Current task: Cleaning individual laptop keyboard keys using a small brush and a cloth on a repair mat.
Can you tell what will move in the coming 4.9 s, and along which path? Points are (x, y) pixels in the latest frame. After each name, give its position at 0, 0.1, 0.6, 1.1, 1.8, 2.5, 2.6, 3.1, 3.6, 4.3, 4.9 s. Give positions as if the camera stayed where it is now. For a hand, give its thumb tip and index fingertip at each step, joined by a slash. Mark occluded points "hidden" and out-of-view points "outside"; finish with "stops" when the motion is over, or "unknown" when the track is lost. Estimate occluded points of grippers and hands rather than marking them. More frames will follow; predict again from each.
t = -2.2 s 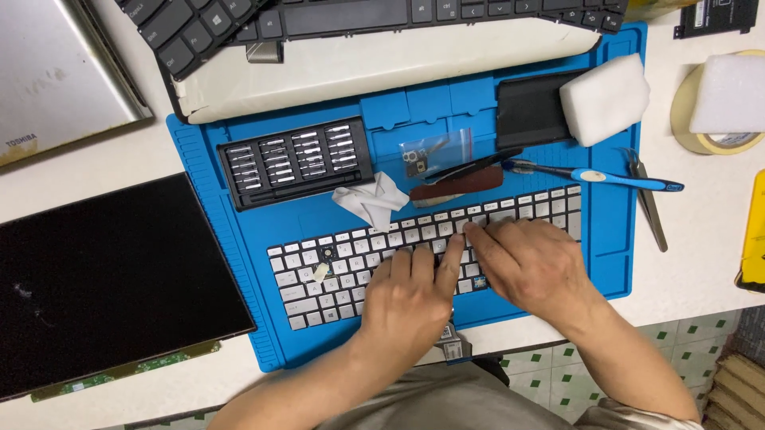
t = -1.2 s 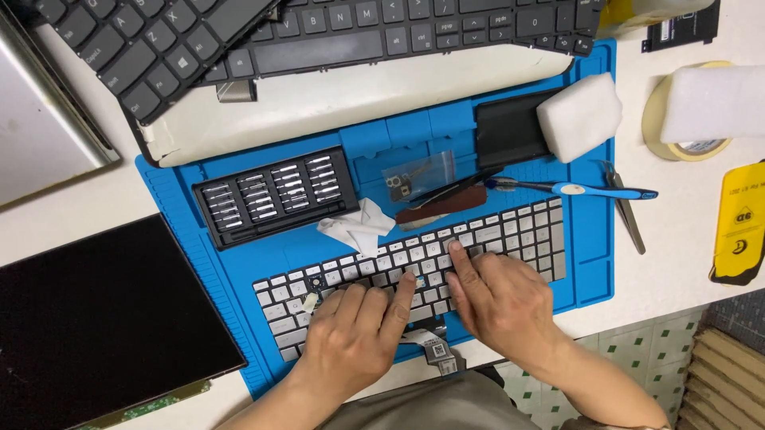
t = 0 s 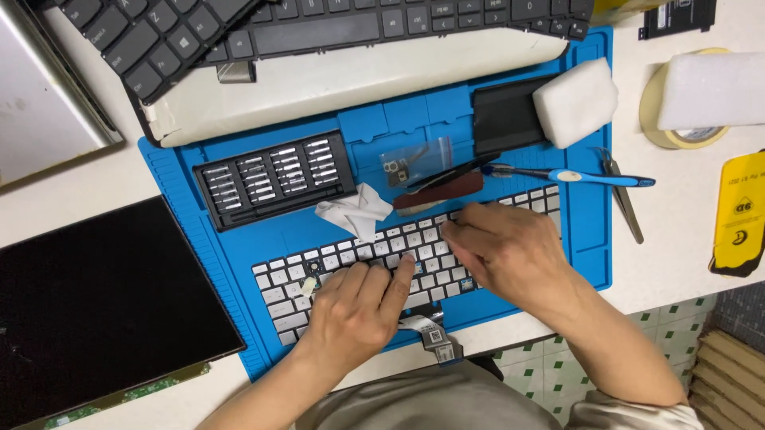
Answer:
blue and white toothbrush: (569, 176) (569, 176) (569, 176) (569, 176) (571, 179) (525, 240) (526, 237) (526, 238) (562, 332) (493, 321) (499, 324)
left hand: (393, 269)/(410, 258) (387, 273)/(412, 259) (385, 273)/(409, 259) (386, 283)/(408, 266) (381, 272)/(405, 261) (376, 271)/(403, 259) (378, 271)/(403, 259) (376, 270)/(402, 259) (369, 272)/(399, 259) (378, 270)/(403, 258) (380, 273)/(397, 258)
right hand: (445, 230)/(457, 240) (444, 230)/(459, 244) (461, 265)/(454, 237) (468, 263)/(455, 238) (562, 175)/(566, 162) (536, 233)/(527, 234) (543, 230)/(528, 228) (555, 229)/(529, 235) (544, 335)/(568, 338) (472, 302)/(477, 294) (478, 302)/(476, 290)

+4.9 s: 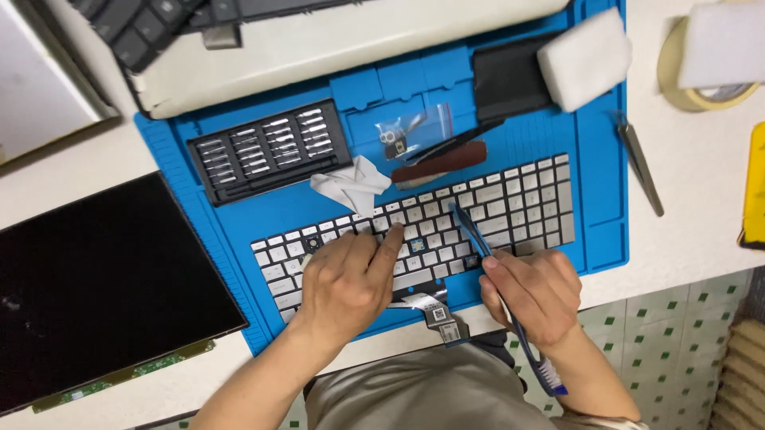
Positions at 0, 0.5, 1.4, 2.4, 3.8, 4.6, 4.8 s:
blue and white toothbrush: (504, 299) (502, 296) (520, 301) (527, 227) (559, 227) (548, 234) (556, 232)
right hand: (483, 276)/(481, 264) (480, 276)/(476, 263) (497, 270)/(494, 258) (545, 217)/(528, 217) (563, 228)/(564, 224) (550, 234)/(551, 234) (558, 232)/(560, 230)

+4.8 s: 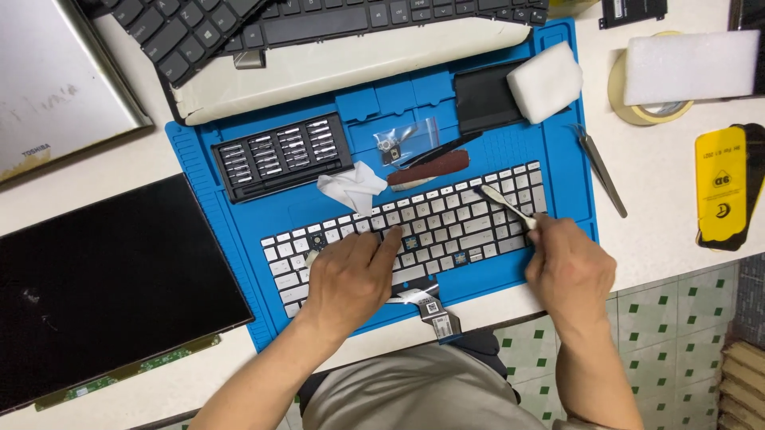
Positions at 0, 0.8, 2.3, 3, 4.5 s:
blue and white toothbrush: (534, 226) (485, 237) (563, 154) (554, 165) (554, 165)
left hand: (382, 246)/(398, 236) (376, 239)/(389, 225) stops
right hand: (537, 228)/(538, 226) (494, 243)/(484, 236) (560, 149)/(557, 144) (423, 209)/(424, 209) (444, 202)/(427, 198)

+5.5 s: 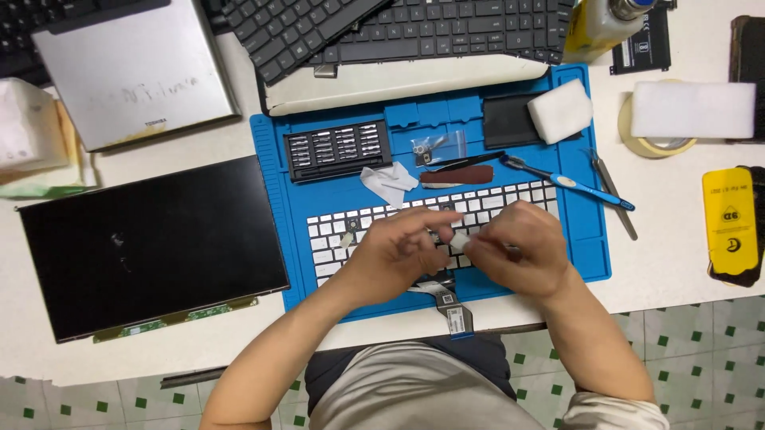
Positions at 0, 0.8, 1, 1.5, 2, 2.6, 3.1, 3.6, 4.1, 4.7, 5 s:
blue and white toothbrush: (567, 183) (570, 187) (567, 181) (496, 196) (489, 202) (496, 203) (493, 210) (481, 208) (484, 211) (486, 207) (501, 204)
small silver keycap: (459, 240) (436, 212) (433, 211) (423, 205) (420, 202) (420, 203) (412, 199) stops
left hand: (444, 255)/(457, 218) (438, 222)/(440, 201) (435, 222)/(437, 201) (426, 214)/(427, 196) (425, 210)/(425, 193) (425, 208)/(426, 197) (415, 203)/(417, 192) stops
right hand: (471, 243)/(475, 244) (540, 188)/(544, 172) (548, 175)/(553, 168) (496, 187)/(479, 185) (468, 201)/(471, 202) (478, 204)/(476, 207) (477, 206)/(480, 212) (461, 206)/(462, 212) (460, 211)/(463, 216) (470, 206)/(472, 214) (480, 201)/(481, 209)

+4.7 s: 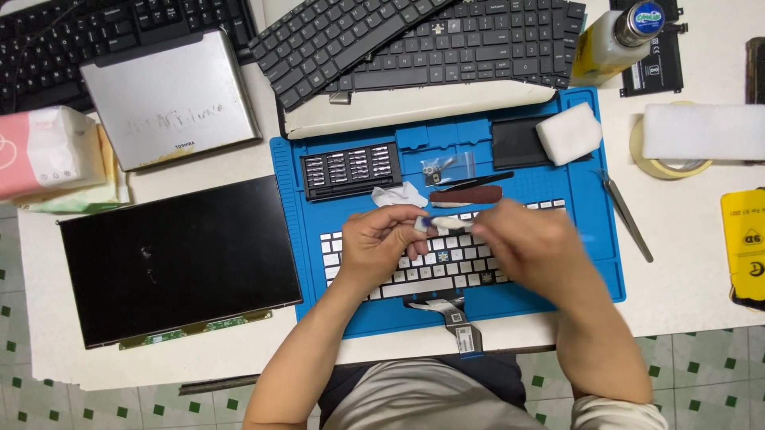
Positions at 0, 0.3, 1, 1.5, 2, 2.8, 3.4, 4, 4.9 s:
blue and white toothbrush: (490, 228) (505, 226) (489, 233) (501, 226) (501, 222) outside outside outside (728, 227)
small silver keycap: (421, 223) (420, 225) (418, 229) (423, 227) (418, 224) (411, 226) (413, 229) (401, 221) (404, 219)
smartphone in dark case: (757, 84) (757, 84) (757, 84) (757, 84) (757, 84) (757, 84) outside outside outside
flat white foam sheet: (706, 133) (706, 133) (706, 133) (706, 133) (706, 133) (706, 133) (696, 127) (690, 126) (690, 126)
left hand: (426, 226)/(428, 217) (424, 227)/(426, 218) (424, 228)/(428, 216) (426, 229)/(428, 220) (421, 229)/(422, 217) (410, 230)/(412, 215) (413, 232)/(413, 220) (403, 225)/(403, 212) (405, 221)/(408, 211)
right hand: (474, 227)/(477, 234) (483, 223)/(486, 230) (469, 231)/(471, 234) (473, 222)/(478, 231) (473, 217)/(476, 225) outside (764, 163)/outside outside (739, 220)/(740, 189)

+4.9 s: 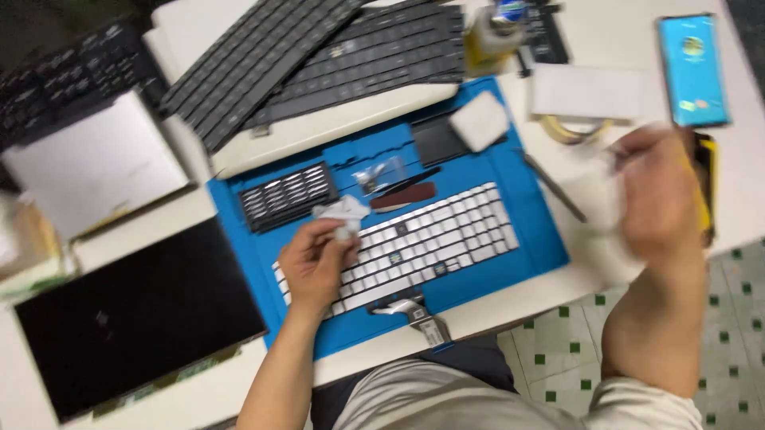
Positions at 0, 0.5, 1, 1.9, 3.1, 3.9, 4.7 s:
blue and white toothbrush: (624, 179) (418, 227) (426, 233) (428, 228) (476, 207) (465, 221) (467, 214)
small silver keycap: (342, 234) (354, 237) (358, 238) (362, 242) (321, 238) (293, 230) (298, 230)
left hand: (343, 236)/(344, 226) (360, 236)/(357, 227) (359, 238)/(360, 231) (362, 242)/(362, 233) (321, 236)/(320, 226) (297, 230)/(290, 221) (303, 230)/(296, 224)
right hand: (629, 171)/(625, 143) (403, 231)/(407, 239) (423, 233)/(413, 249) (427, 230)/(405, 234) (455, 206)/(451, 203) (440, 222)/(450, 235) (448, 215)/(446, 226)

